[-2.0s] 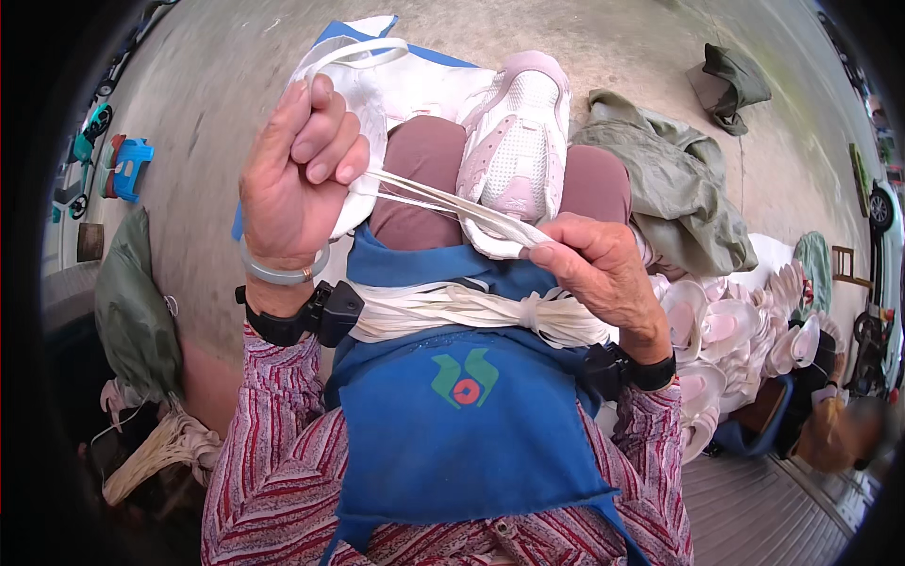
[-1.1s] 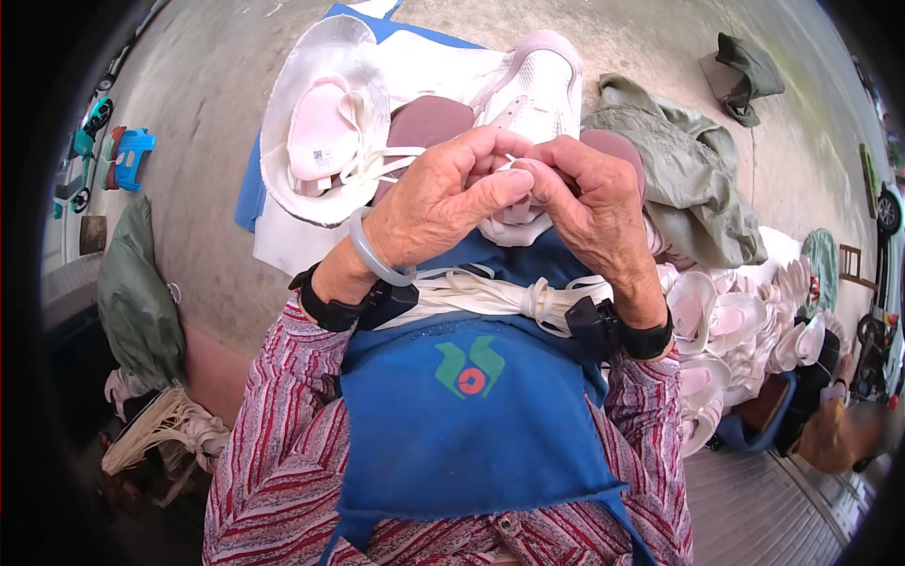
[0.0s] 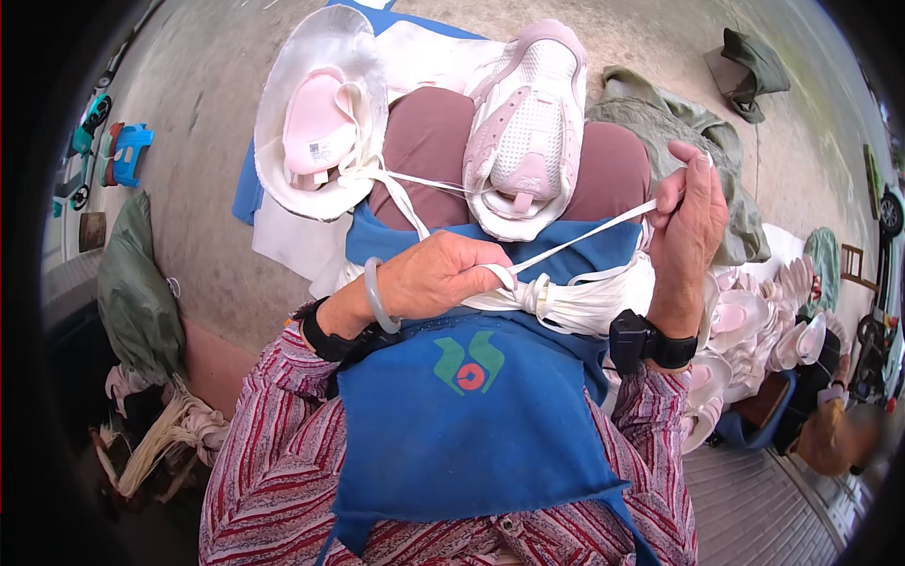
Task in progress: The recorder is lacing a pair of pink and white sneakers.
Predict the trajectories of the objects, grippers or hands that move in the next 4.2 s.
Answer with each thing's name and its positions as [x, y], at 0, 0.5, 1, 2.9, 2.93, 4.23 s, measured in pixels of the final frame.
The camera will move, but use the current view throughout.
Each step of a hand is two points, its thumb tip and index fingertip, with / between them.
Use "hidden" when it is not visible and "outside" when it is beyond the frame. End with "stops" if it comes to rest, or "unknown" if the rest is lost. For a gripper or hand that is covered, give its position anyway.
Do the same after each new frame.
white shoelace: [544, 255] [556, 250] [558, 252] [520, 245] stops
left hand: [500, 280]/[507, 283] [490, 201]/[503, 206] [499, 200]/[518, 217] [493, 73]/[512, 47] [496, 74]/[516, 49] [538, 106]/[540, 94]
right hand: [701, 158]/[666, 147] [739, 168]/[717, 145] [559, 164]/[585, 139] [572, 124]/[577, 123] [573, 124]/[577, 123] [572, 117]/[574, 112]

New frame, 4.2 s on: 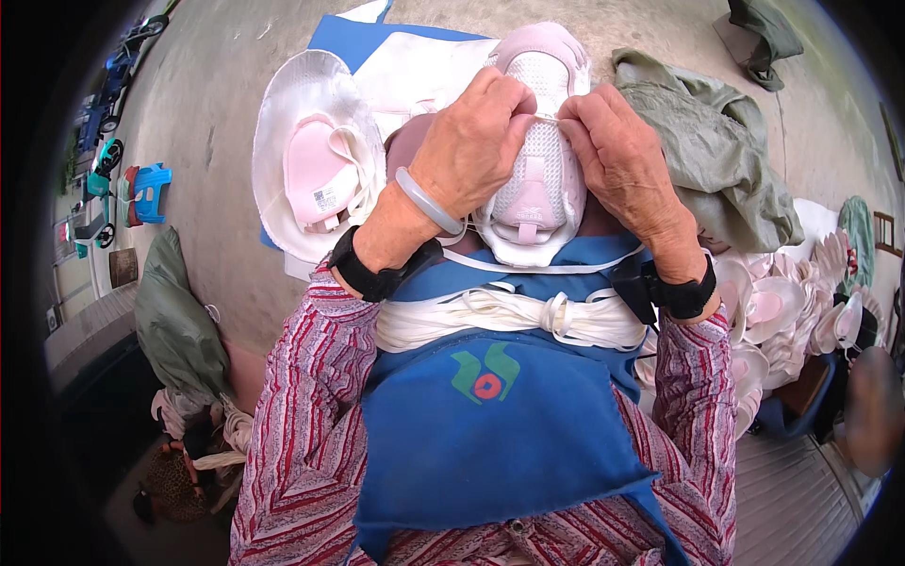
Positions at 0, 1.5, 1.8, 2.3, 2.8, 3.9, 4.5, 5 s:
white shoelace: [530, 270] [528, 272] [522, 271] [527, 272] [540, 275] [478, 187] [502, 205] [517, 199]
left hand: [527, 121]/[526, 109] [510, 143]/[495, 123] [508, 145]/[492, 125] [514, 127]/[513, 119] [476, 124]/[467, 123] [487, 276]/[498, 278] [489, 261]/[490, 267] [528, 176]/[545, 167]
right hand: [565, 128]/[567, 122] [566, 146]/[556, 124] [550, 139]/[533, 113] [569, 137]/[571, 107] [614, 133]/[618, 109] [488, 183]/[458, 172] [518, 192]/[494, 186] [528, 150]/[516, 133]

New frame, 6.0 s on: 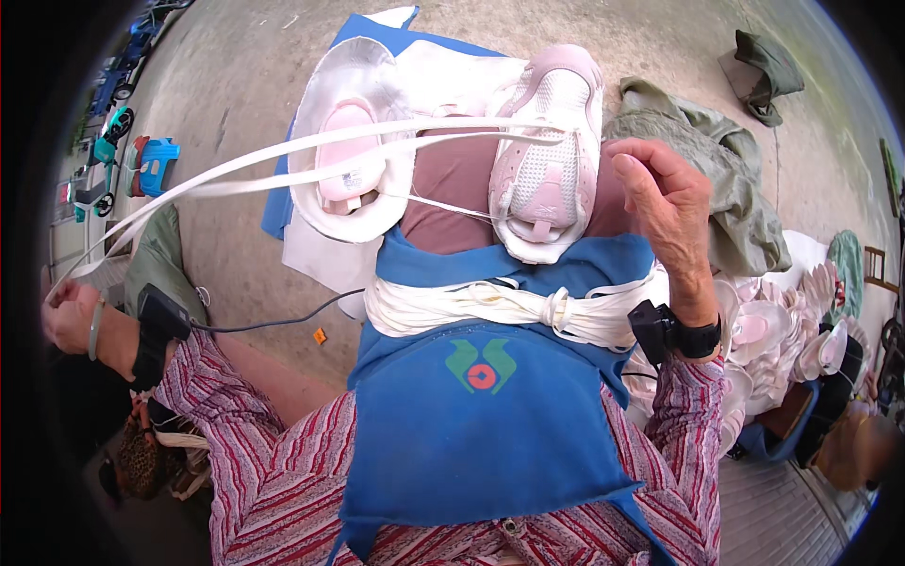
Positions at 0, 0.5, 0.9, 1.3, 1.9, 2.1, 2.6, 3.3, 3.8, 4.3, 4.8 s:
white shoelace: [408, 174] [370, 177] [425, 120] [443, 120] [547, 115] [553, 120] [554, 125] stops
pink and white sneaker: [547, 153] [547, 153] [547, 153] [547, 153] [547, 153] [547, 153] [547, 153] [547, 153] [547, 153] [555, 129] [557, 124]
right hand: [617, 164]/[610, 157] [598, 131]/[600, 113] [569, 168]/[576, 123] [613, 147]/[590, 134] [862, 301]/[866, 287] [723, 168]/[720, 148] [605, 129]/[604, 121] [617, 148]/[616, 140] [600, 135]/[603, 132] [596, 135]/[597, 136] [590, 138]/[593, 134]

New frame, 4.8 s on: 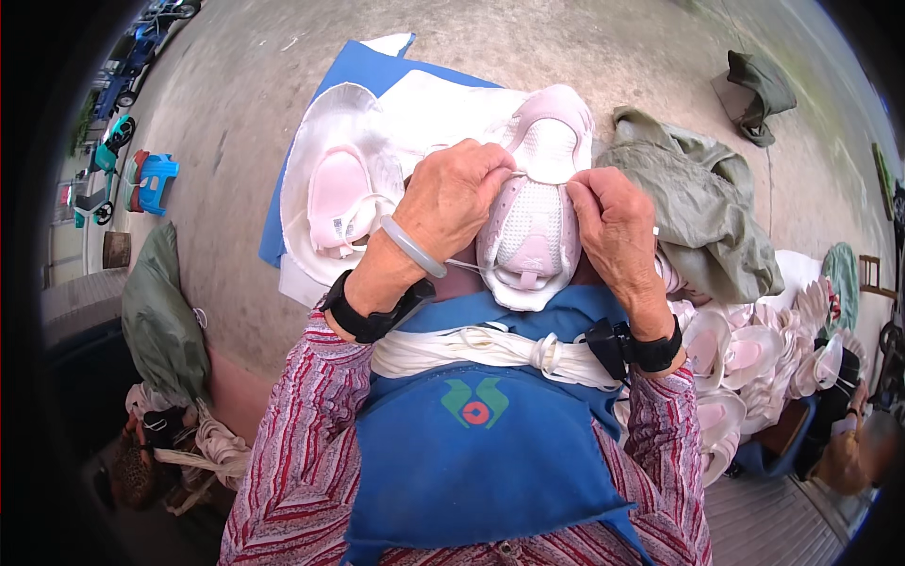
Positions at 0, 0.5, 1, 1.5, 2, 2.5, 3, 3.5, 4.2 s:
white shoelace: [540, 178] [537, 176] [552, 178] [549, 172] [561, 175] [546, 173] [540, 172] [542, 172] [539, 179]
pink and white sneaker: [537, 197] [534, 195] [542, 198] [547, 193] [556, 194] [543, 199] [536, 187] [536, 196] [541, 194]
left hand: [503, 173]/[503, 168] [505, 166]/[507, 160] [520, 171]/[519, 160] [527, 193]/[526, 150] [550, 192]/[547, 175] [518, 199]/[519, 159] [514, 193]/[504, 149] [510, 188]/[511, 152] [514, 190]/[518, 151]
right hand: [574, 188]/[578, 183] [557, 202]/[566, 172] [566, 218]/[587, 187] [578, 193]/[579, 171] [583, 193]/[582, 176] [575, 209]/[570, 193] [516, 259]/[508, 251] [564, 223]/[550, 200] [518, 278]/[514, 269]

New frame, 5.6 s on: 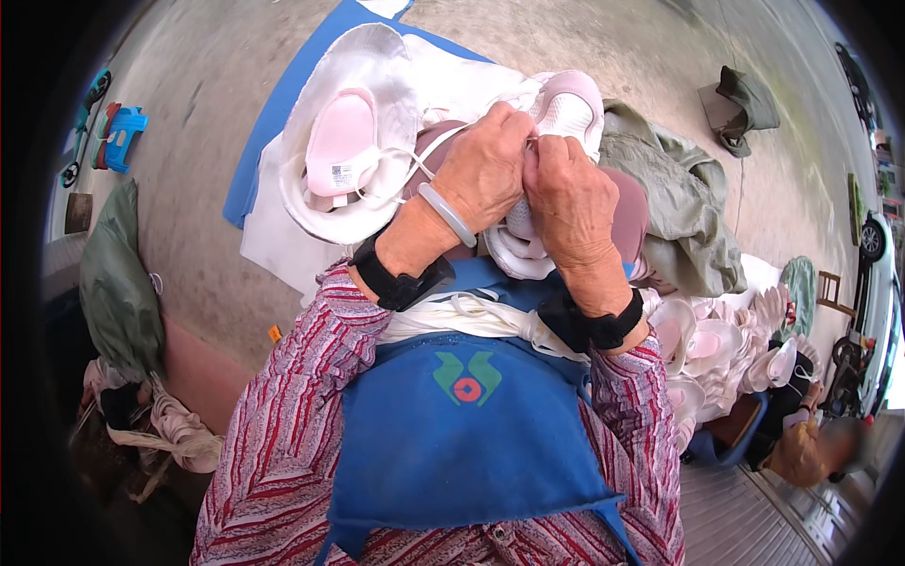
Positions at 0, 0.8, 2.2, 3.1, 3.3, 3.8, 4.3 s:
white shoelace: [534, 137] [500, 124] [573, 222] [550, 222] [546, 218] [548, 215] [563, 230]
pink and white sneaker: [552, 149] [555, 133] [553, 173] [556, 172] [554, 172] stops
left hand: [524, 143]/[536, 131] [540, 202]/[535, 144] [572, 433]/[552, 437] [543, 139]/[533, 132] [539, 130]/[529, 128] [535, 140]/[537, 133] [536, 167]/[519, 186]
right hand: [535, 159]/[549, 159] [546, 143]/[549, 133] [567, 210]/[533, 223] [538, 253]/[530, 267] [530, 246]/[527, 261] [535, 242]/[525, 252] [552, 288]/[541, 296]

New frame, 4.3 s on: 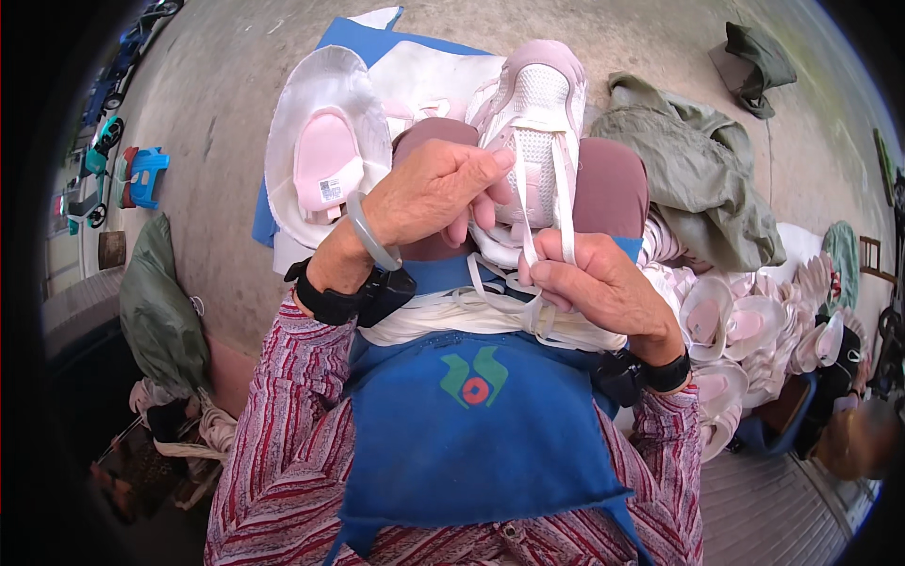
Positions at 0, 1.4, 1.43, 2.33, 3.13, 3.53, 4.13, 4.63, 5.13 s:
white shoelace: [544, 212] [452, 215] [453, 217] [517, 253] [522, 211] [521, 141] [497, 153] [490, 155] [532, 146]
left hand: [504, 151]/[498, 174] [278, 81]/[308, 74] [280, 80]/[307, 80] [493, 441]/[473, 436] [504, 175]/[544, 195] [315, 187]/[321, 215] [139, 280]/[138, 263] [337, 126]/[369, 102] [481, 156]/[477, 159]
right hand: [536, 276]/[529, 285] [627, 254]/[613, 245] [629, 254]/[618, 244] [509, 207]/[491, 194] [524, 248]/[517, 267] [673, 195]/[657, 209] [707, 182]/[704, 181] [597, 163]/[588, 148] [603, 162]/[597, 158]

